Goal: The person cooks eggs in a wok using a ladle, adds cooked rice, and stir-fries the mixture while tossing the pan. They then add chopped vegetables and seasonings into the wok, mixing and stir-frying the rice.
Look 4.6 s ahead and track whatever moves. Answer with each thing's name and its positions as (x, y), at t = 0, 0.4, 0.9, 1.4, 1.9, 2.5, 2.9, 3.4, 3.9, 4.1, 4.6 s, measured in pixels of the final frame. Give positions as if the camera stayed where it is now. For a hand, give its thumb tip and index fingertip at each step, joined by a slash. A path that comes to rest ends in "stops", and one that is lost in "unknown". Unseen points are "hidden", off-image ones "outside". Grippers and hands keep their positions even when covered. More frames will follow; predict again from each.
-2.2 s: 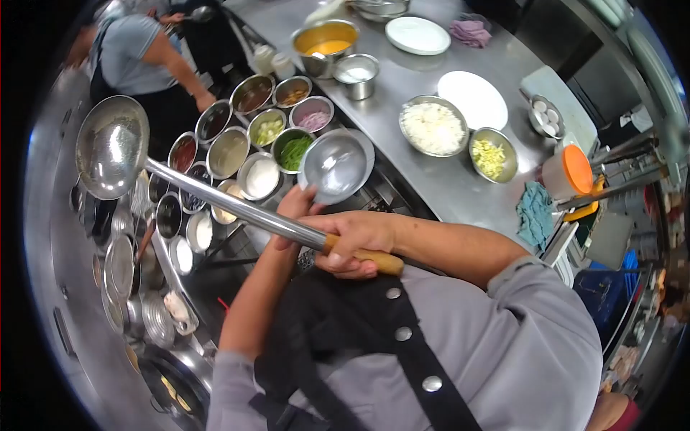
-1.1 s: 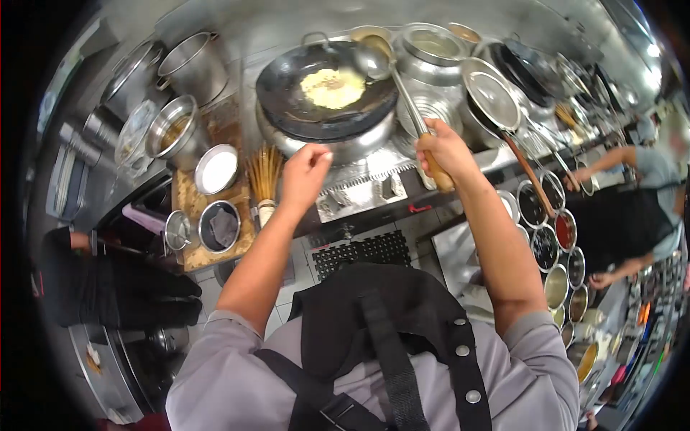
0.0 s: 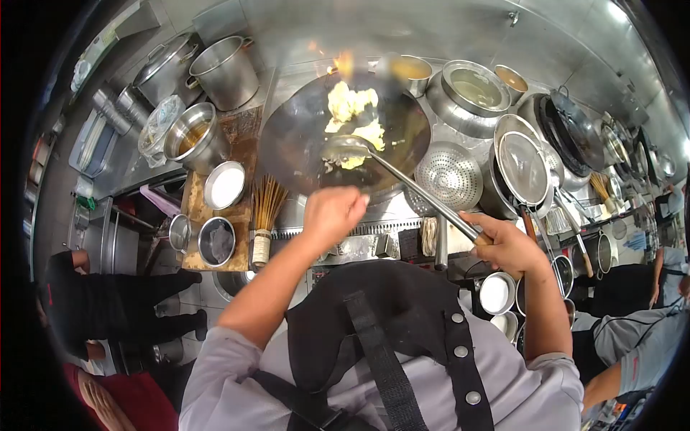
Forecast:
long steel ladle with wooden handle: (410, 185) (402, 175) (423, 147) (361, 149) (382, 130) (401, 155) (394, 169) (388, 165) (421, 185) (459, 227) (446, 263)
black wok: (344, 136) (345, 147) (340, 137) (337, 124) (337, 124) (348, 136) (347, 125) stops
left hand: (367, 198)/(351, 206) (362, 224)/(344, 232) (356, 204)/(344, 211) (318, 246)/(316, 238) (314, 230)/(311, 223) (364, 215)/(355, 218) (367, 187)/(357, 191) (358, 194)/(348, 198) (355, 188)/(354, 178) (370, 288)/(372, 283) (416, 288)/(427, 264)
right hand: (476, 246)/(463, 212) (464, 238)/(453, 203) (440, 222)/(447, 189) (377, 179)/(376, 168) (383, 165)/(386, 151) (434, 222)/(433, 190) (438, 237)/(431, 203) (431, 228)/(425, 194) (423, 275)/(433, 248) (442, 298)/(459, 274) (422, 393)/(445, 386)

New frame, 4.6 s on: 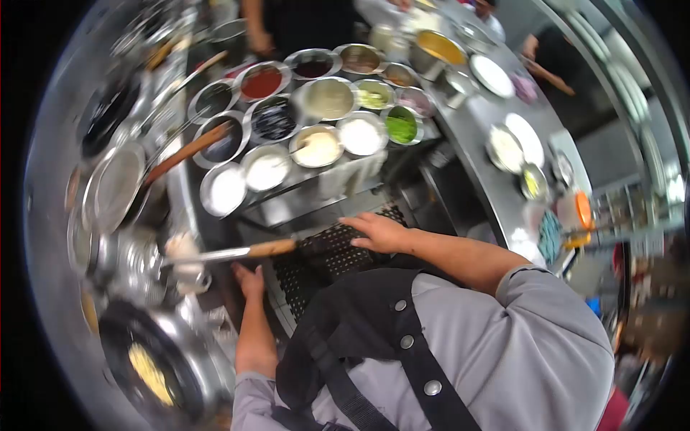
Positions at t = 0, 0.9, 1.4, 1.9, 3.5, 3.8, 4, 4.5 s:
steel rice bowl: (505, 149) (540, 140) (487, 122) (135, 416) hidden (428, 47) (506, 111) (544, 119)
steel bowl of chopped vegetables: (534, 183) (558, 174) (533, 143) (533, 143) (533, 143) (538, 143) (545, 150) (546, 186)
white plate: (525, 140) (525, 140) (525, 140) (525, 140) (525, 140) (527, 143) (531, 158) (535, 189)
left hand: (260, 264)/(233, 259) (496, 143)/(492, 143) (423, 146)/(417, 146) (155, 416)/(158, 419) unknown
right hand: (355, 244)/(342, 217) (549, 197)/(547, 195) (513, 162)/(508, 166) (343, 238)/(337, 233) unknown

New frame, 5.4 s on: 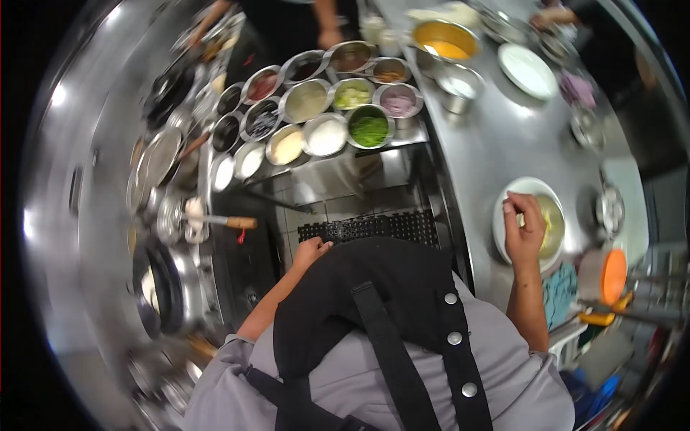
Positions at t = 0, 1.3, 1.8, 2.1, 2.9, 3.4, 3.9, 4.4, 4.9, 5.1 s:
long steel ladle with wooden handle: (207, 219) (118, 241) (151, 263) (151, 267) (160, 269) (126, 257) (99, 265) (109, 292) (113, 261) (117, 263)
black wok: (154, 288) (115, 290) (119, 300) (121, 304) (123, 302) (126, 304) (127, 301) (130, 302) stops
left hand: (329, 242)/(320, 247) (148, 285)/(152, 289) (147, 289)/(151, 292) (147, 290)/(154, 295) (153, 291)/(159, 297) (147, 292)/(152, 298) stops
right hand: (508, 203)/(509, 195) (121, 252)/(113, 246) (140, 267)/(139, 265) (148, 268)/(145, 264) (155, 259)/(150, 257) (101, 251)/(106, 259) (57, 266)/(60, 262) (75, 299)/(76, 294) (78, 273)/(79, 267) (80, 275)/(81, 269)

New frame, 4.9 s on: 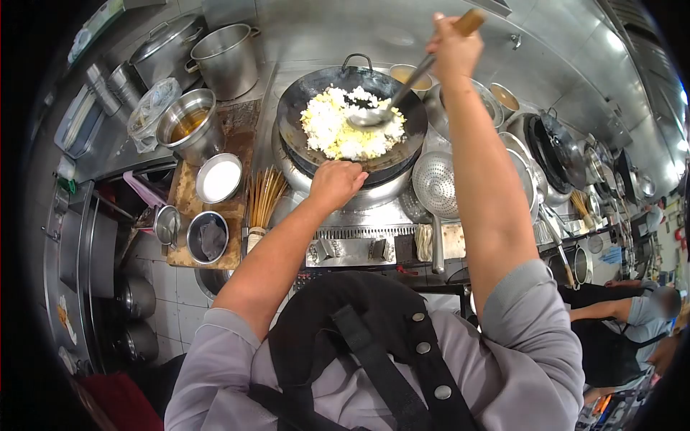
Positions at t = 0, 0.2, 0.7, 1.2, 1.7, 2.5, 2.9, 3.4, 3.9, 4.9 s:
long steel ladle with wooden handle: (413, 81) (415, 98) (391, 66) (395, 73) (401, 97) (397, 80) (418, 42) (375, 169) stops
black wok: (351, 120) (352, 120) (351, 121) (351, 120) (353, 129) (339, 152) (348, 118) stops
left hand: (367, 172)/(354, 176) (365, 174)/(354, 178) (363, 173)/(353, 175) (363, 172)/(351, 175) (377, 179)/(362, 187) (362, 229)/(348, 232) (353, 176)/(345, 176) (334, 246)/(334, 226) (271, 385)/(264, 384) (297, 375)/(291, 370)
right hand: (433, 15)/(443, 23) (437, 30)/(449, 39) outside/(408, 3) (406, 2)/(415, 11) (429, 38)/(433, 48) outside/(430, 9) outside (397, 303)/(397, 297) (402, 272)/(407, 270) (403, 274)/(401, 265)

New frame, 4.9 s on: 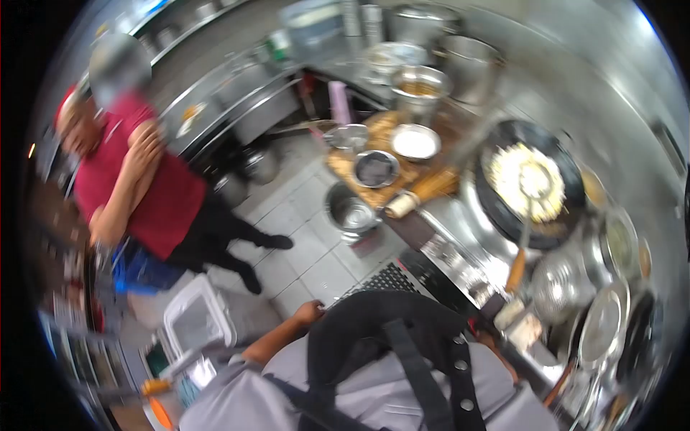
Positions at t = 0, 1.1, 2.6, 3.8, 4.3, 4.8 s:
long steel ladle with wooden handle: (526, 226) (526, 226) (563, 173) (589, 164) (601, 194) (586, 189)
left hand: (327, 310)/(326, 304) (390, 251)/(391, 250) (514, 211)/(517, 197) (515, 211)/(506, 207) stops
right hand: (466, 333)/(471, 326) (410, 375)/(415, 375) (574, 145)/(584, 141) (610, 126)/(612, 132) (633, 144)/(633, 151) (608, 137)/(610, 144)

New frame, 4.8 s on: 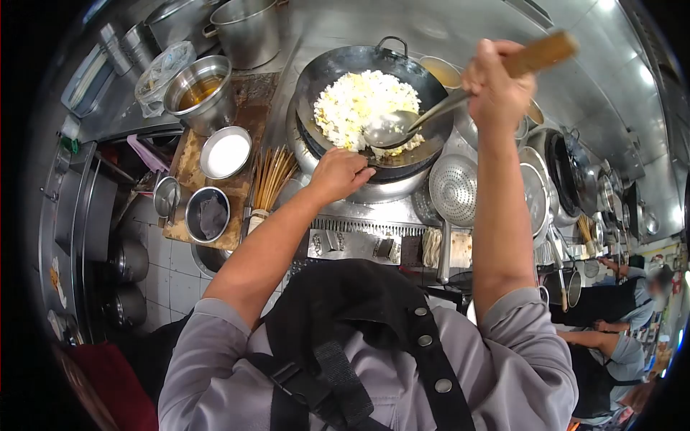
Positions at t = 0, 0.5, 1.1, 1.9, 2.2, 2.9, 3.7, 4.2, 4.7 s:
long steel ladle with wooden handle: (453, 101) (422, 77) (460, 97) (464, 72) (428, 60) (435, 105) (483, 71) (431, 99) (411, 74)
black wok: (373, 109) (372, 109) (375, 108) (375, 108) (372, 109) (371, 125) (359, 141) (374, 104) (372, 106)
left hand: (371, 170)/(357, 170) (371, 171)/(357, 172) (371, 168)/(356, 169) (373, 168)/(357, 169) (373, 169)/(358, 169) (403, 200)/(380, 203) (373, 242)/(351, 240) (375, 173)/(364, 170) (375, 172)/(363, 170)
right hand: (483, 43)/(485, 50) (434, 18)/(441, 24) (487, 43)/(495, 53) (498, 35)/(500, 42) (445, 20)/(450, 29) (469, 41)/(472, 50) (567, 9)/(564, 23) (458, 40)/(466, 49) (404, 7)/(413, 12)

